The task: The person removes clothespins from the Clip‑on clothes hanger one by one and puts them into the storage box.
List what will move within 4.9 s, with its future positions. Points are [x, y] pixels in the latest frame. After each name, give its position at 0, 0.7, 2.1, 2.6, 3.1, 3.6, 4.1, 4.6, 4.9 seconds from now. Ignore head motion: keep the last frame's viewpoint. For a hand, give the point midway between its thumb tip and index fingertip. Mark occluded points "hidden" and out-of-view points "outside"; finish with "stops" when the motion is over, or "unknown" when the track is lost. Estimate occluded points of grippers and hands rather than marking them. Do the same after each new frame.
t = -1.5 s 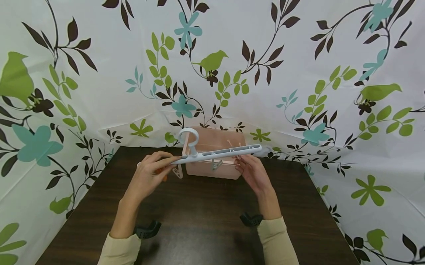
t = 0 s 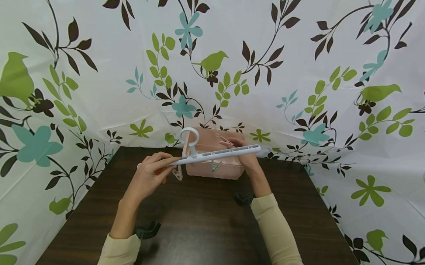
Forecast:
right hand: [224, 141] [220, 141] [221, 149] [218, 160] [212, 163] [209, 167] [209, 167] [212, 168] [213, 168]

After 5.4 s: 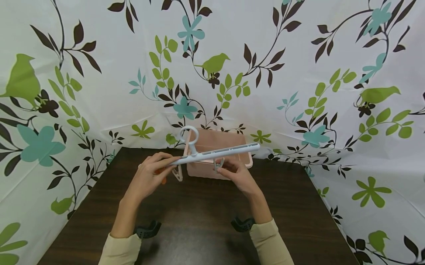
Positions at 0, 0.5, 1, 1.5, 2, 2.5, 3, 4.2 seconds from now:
pale gray-blue clothespin: [218, 165] [218, 165] [220, 165] [222, 166] [226, 167] [230, 168] [230, 168] [228, 164]
right hand: [214, 168] [215, 166] [217, 165] [219, 164] [223, 165] stops

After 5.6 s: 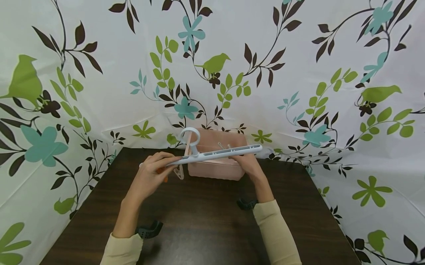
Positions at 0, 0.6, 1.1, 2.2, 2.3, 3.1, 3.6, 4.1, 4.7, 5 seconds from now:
light blue clip-on clothes hanger: [199, 157] [199, 157] [198, 157] [199, 157] [198, 157] [200, 158] [202, 160] [208, 162] [220, 168] [223, 170]
left hand: [175, 166] [175, 166] [175, 166] [175, 166] [175, 166] [177, 166] [179, 167] [185, 168] [198, 170] [202, 170]
right hand: [226, 155] [225, 148] [224, 150] [222, 152] [222, 151] [224, 163] [219, 178] [232, 172] [237, 171] [239, 174]

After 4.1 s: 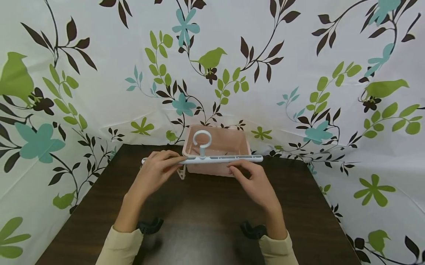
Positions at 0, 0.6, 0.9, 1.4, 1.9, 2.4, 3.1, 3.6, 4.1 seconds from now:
light blue clip-on clothes hanger: [203, 160] [215, 166] [219, 167] [223, 164] [231, 159] [235, 153] stops
left hand: [180, 165] [193, 168] [197, 167] [203, 163] [206, 150] [185, 132] [187, 139] [189, 143] [187, 140]
right hand: [226, 170] [232, 169] [235, 172] [236, 172] [244, 170] [251, 167] stops

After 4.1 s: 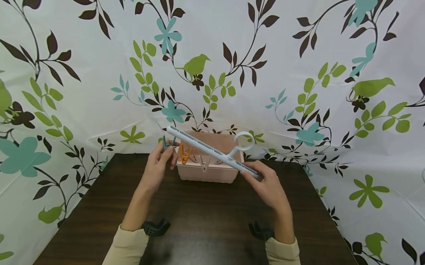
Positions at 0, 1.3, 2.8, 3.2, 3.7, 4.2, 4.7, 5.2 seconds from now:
light blue clip-on clothes hanger: [224, 158] [222, 161] [225, 166] [225, 168] [225, 169] [226, 169] [228, 167] [233, 164]
teal clothespin: [168, 144] [165, 146] [168, 151] [170, 152] [171, 154] [173, 153] [174, 152] [176, 150]
orange clothespin: [185, 155] [182, 158] [189, 166] [189, 168] [190, 170] [190, 168] [193, 166] [199, 162]
left hand: [172, 147] [169, 148] [169, 156] [169, 157] [170, 158] [171, 156] [172, 154] [176, 151]
right hand: [240, 171] [238, 172] [238, 176] [237, 177] [237, 178] [238, 179] [240, 177] [247, 175]

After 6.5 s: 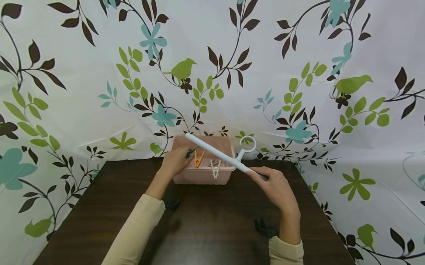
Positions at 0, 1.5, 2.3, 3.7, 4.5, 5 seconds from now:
orange clothespin: [199, 159] [200, 160] [198, 156] [196, 153] [194, 153] [192, 153]
left hand: [189, 158] [189, 156] [190, 146] [202, 156] [198, 157] [195, 158]

